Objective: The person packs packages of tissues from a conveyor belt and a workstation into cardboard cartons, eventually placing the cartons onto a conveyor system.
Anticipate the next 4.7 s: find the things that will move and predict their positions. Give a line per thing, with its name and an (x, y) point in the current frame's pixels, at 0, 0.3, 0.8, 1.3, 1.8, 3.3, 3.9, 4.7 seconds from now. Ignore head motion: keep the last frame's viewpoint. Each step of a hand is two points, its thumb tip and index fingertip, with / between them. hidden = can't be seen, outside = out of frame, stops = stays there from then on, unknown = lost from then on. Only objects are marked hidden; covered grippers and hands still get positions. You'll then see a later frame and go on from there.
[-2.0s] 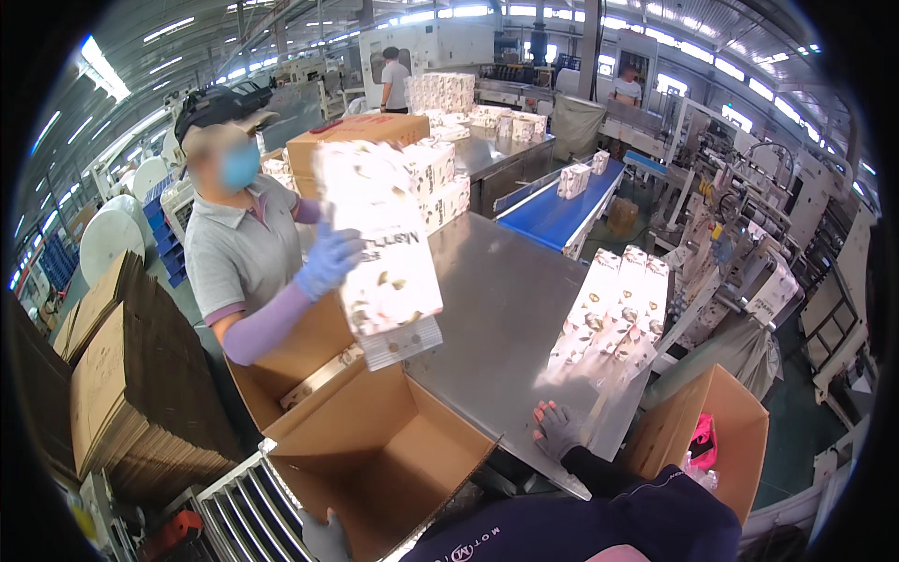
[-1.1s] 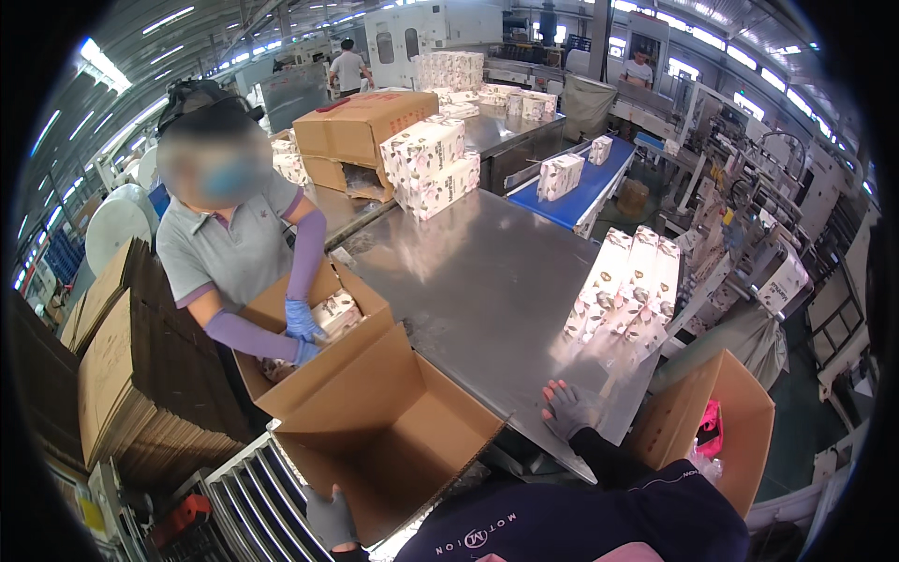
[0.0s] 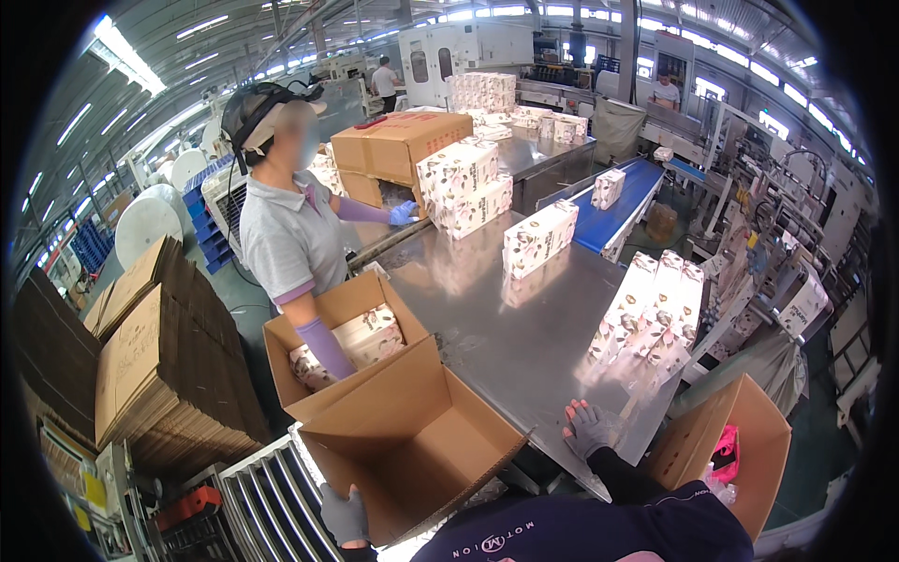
brown cardboard carton: (410, 444) (408, 446) (407, 447) (408, 447) (406, 447) (398, 455) (401, 453) (419, 421)
floral tissue pack: (625, 306) (625, 306) (625, 306) (625, 306) (625, 306) (625, 306) (625, 306) (591, 310)
left hand: (353, 489)/(335, 484) (353, 490)/(335, 486) (353, 490)/(335, 486) (354, 491)/(336, 488) (352, 489)/(333, 485) (345, 488)/(322, 483) (346, 490)/(317, 486) (415, 397)/(388, 364)
right hand: (566, 431)/(571, 408) (565, 431)/(570, 407) (565, 431)/(569, 408) (566, 432)/(570, 408) (566, 432)/(570, 408) (590, 415)/(608, 395) (615, 367)/(639, 354) (540, 335)/(552, 317)

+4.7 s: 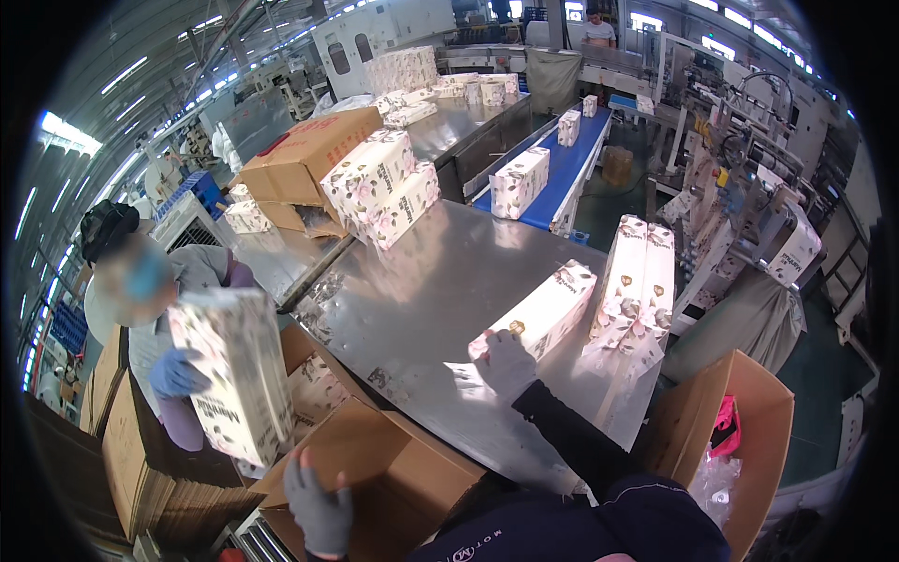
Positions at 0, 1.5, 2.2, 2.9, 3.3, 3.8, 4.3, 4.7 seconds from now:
floral tissue pack: (537, 316) (467, 359) (383, 498) (439, 504) (394, 500) stops
floral tissue pack: (520, 183) (461, 285) (396, 345) (402, 502) (389, 495) stops
floral tissue pack: (569, 128) (569, 128) (569, 128) (569, 128) (460, 225) (437, 314) (478, 358) (452, 367)
floral tissue pack: (590, 105) (590, 105) (590, 105) (590, 105) (590, 105) (590, 105) (590, 105) (447, 238)
left hand: (344, 478)/(305, 455) (470, 387)/(456, 341) (382, 535)/(348, 513) (410, 531)/(397, 525) (408, 541)/(395, 524) (407, 512)/(399, 493) (494, 401)/(476, 349) (496, 397)/(477, 347)
right hand: (480, 358)/(491, 333) (453, 308)/(444, 263) (444, 391)/(450, 337) (421, 486)/(399, 480) (456, 252)/(445, 232) (459, 349)/(454, 303) (497, 311)/(488, 292) (428, 275)/(425, 246)

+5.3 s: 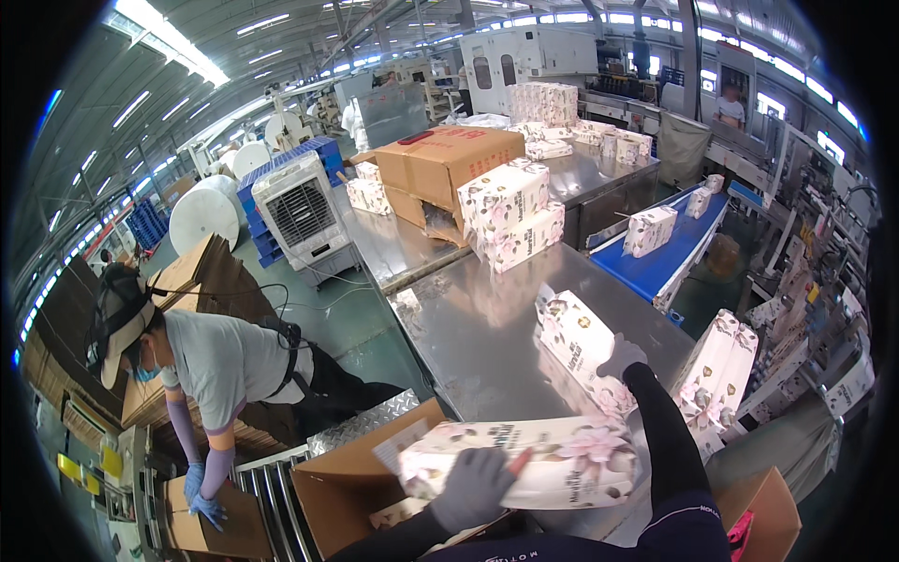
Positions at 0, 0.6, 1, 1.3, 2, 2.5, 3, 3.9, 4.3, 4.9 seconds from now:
floral tissue pack: (520, 461) (450, 530) (440, 530) (445, 528) (445, 528) (445, 528) (445, 528) (445, 528) (445, 528) hidden
floral tissue pack: (583, 351) (369, 515) (410, 490) (421, 494) stops
floral tissue pack: (650, 229) (650, 229) (650, 229) (650, 229) (650, 229) (650, 229) (650, 229) (650, 229) (525, 305) (524, 364)
floral tissue pack: (698, 202) (698, 202) (698, 202) (698, 202) (698, 202) (698, 202) (698, 202) (698, 202) (698, 202) (627, 259)
left hand: (506, 490)/(522, 448) (435, 553)/(434, 519) (432, 559)/(431, 516) (432, 555)/(428, 512) (433, 551)/(426, 511) (431, 549)/(428, 511) (434, 486)/(442, 475) (375, 507)/(378, 510) (469, 433)/(465, 403) (515, 403)/(513, 353)
right hand: (600, 374)/(619, 342) (430, 494)/(407, 463) (437, 491)/(416, 477) (555, 480)/(556, 462) outside (736, 541)/(736, 538) (436, 494)/(436, 495) (566, 378)/(553, 356) (509, 328)/(505, 312) (598, 291)/(609, 264)

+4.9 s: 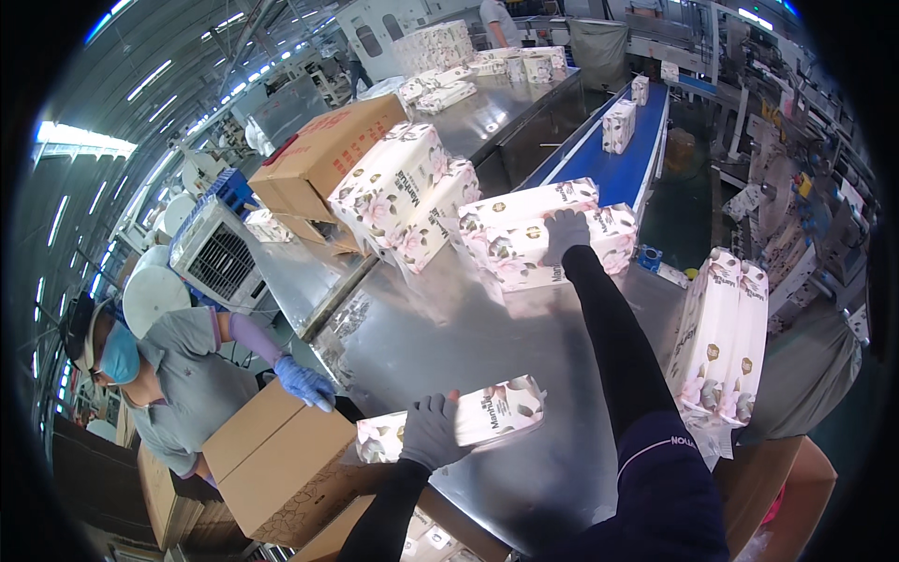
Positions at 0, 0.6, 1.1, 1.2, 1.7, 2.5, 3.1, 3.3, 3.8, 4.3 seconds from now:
brown cardboard carton: (407, 537) (407, 537) (407, 537) (407, 537) (407, 537) outside outside outside outside outside
floral tissue pack: (457, 419) (452, 452) outside outside outside outside outside outside hidden hidden
floral tissue pack: (559, 249) (567, 359) (346, 514) outside (377, 545) outside outside hidden hidden hidden
left hand: (472, 444)/(450, 388) (455, 454)/(451, 416) outside/(364, 545) outside/(393, 540) outside outside outside/(232, 556) outside outside outside
right hand: (543, 260)/(550, 219) (565, 351)/(579, 310) (450, 529)/(442, 470) outside/(359, 527) outside/(356, 548) outside outside outside outside outside/(275, 559)

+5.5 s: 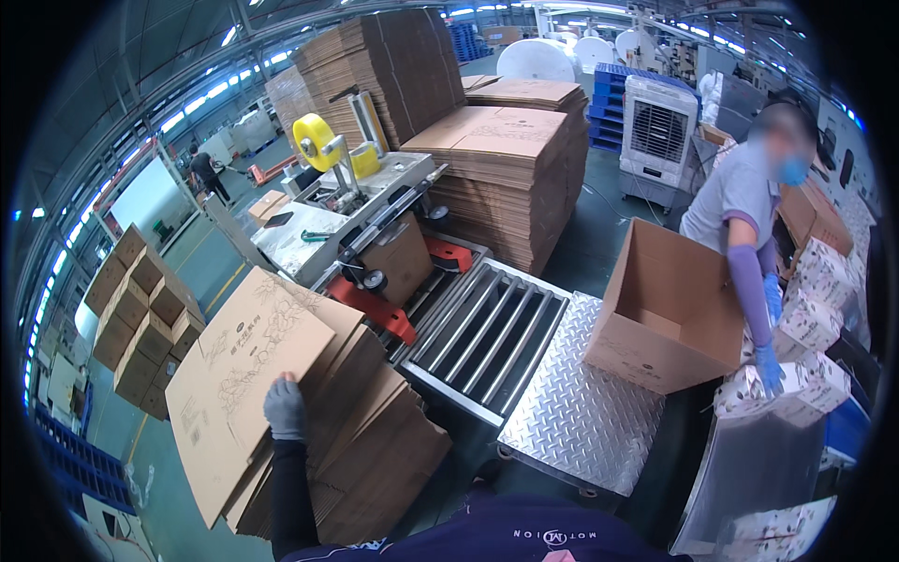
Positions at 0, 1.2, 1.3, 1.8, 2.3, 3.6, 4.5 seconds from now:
brown cardboard carton: (246, 382) (640, 399) (637, 390) (667, 427) (674, 441) (682, 397) (660, 397)
left hand: (290, 383)/(287, 375) (610, 370)/(612, 356) (604, 339)/(605, 332) (671, 405)/(662, 406) (777, 366)/(766, 340) (586, 370)/(584, 367) (588, 367)/(583, 367)
right hand: (592, 534)/(604, 526) (756, 356)/(779, 352) (753, 365)/(782, 368) (683, 481)/(706, 429) (692, 467)/(707, 436) (568, 440)/(584, 411) (720, 434)/(720, 424)

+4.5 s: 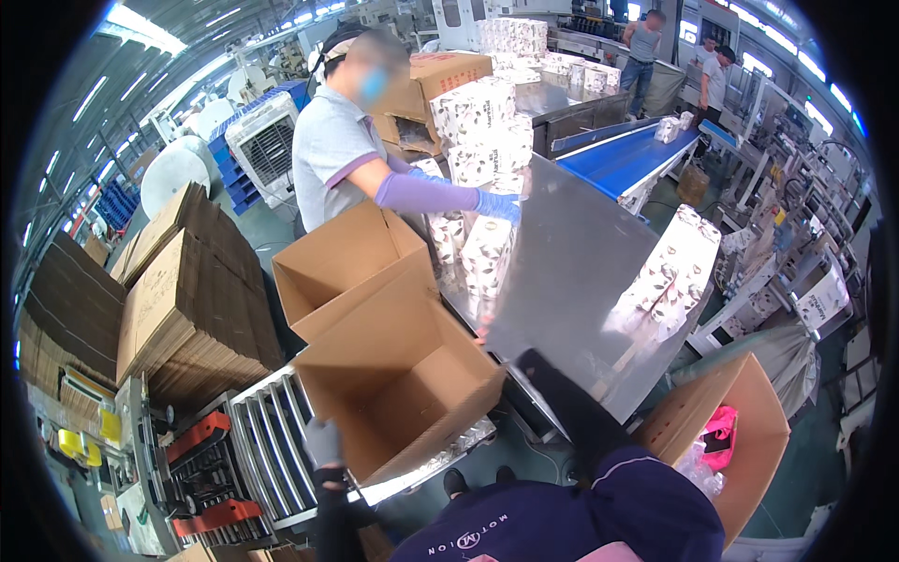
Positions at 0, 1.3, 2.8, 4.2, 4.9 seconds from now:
brown cardboard carton: (398, 377) (404, 367) (413, 355) (404, 363) (402, 370)
left hand: (325, 421)/(326, 422) (336, 401)/(330, 404) (337, 399)/(323, 402) (331, 395)/(324, 393) (328, 393)/(321, 386)
right hand: (489, 330)/(482, 322) outside (542, 446)/(522, 434) (519, 483)/(485, 498) (512, 537)/(501, 537)

